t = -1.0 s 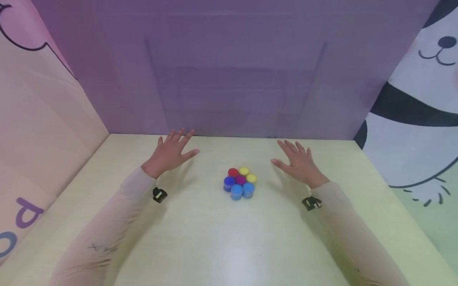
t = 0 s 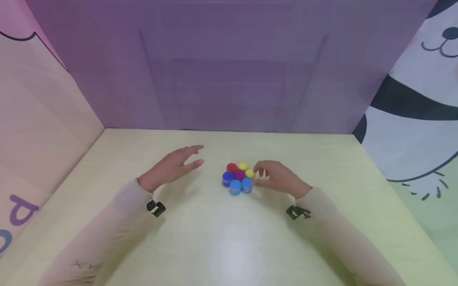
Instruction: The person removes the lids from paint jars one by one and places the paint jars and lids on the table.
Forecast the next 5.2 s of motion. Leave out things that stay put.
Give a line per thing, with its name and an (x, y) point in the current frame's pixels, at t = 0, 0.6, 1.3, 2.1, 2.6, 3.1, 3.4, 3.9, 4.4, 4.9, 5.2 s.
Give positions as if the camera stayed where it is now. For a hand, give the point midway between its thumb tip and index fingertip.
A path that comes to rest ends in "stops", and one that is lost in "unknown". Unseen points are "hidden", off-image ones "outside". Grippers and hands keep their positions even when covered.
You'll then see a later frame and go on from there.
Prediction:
light blue paint jar: (247, 188) (247, 188) (247, 189) (241, 201) (237, 207) (236, 210) stops
light blue jar lid: (247, 183) (247, 183) (247, 184) (242, 196) (237, 202) (237, 205) stops
left hand: (205, 154) (212, 172) (223, 187) (228, 200) (232, 206) (234, 211) (237, 209) (237, 210) (240, 212) (240, 216) (239, 217)
right hand: (254, 178) (248, 184) (247, 186) (242, 198) (237, 204) (236, 206) (236, 208) (234, 210) (237, 212) stops

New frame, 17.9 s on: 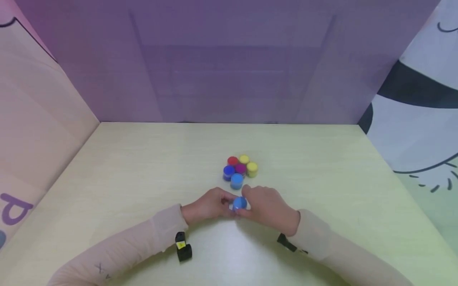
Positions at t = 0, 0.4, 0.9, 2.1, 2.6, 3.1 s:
light blue paint jar: (238, 207) (238, 206) (230, 201) (207, 173) (204, 169) (203, 166)
light blue jar lid: (240, 203) (246, 200) (252, 197) (268, 179) (273, 169) (275, 165)
left hand: (242, 211) (243, 211) (235, 206) (211, 175) (206, 170) (206, 168)
right hand: (243, 208) (249, 204) (255, 200) (270, 180) (275, 171) (278, 167)

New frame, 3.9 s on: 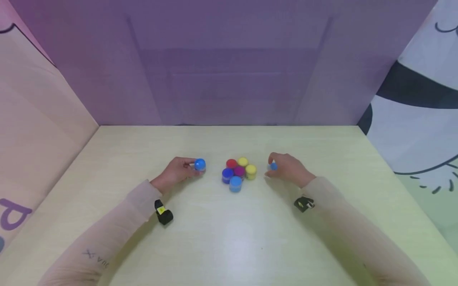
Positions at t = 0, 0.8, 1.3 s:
right hand: (269, 169) (252, 171) (252, 170)

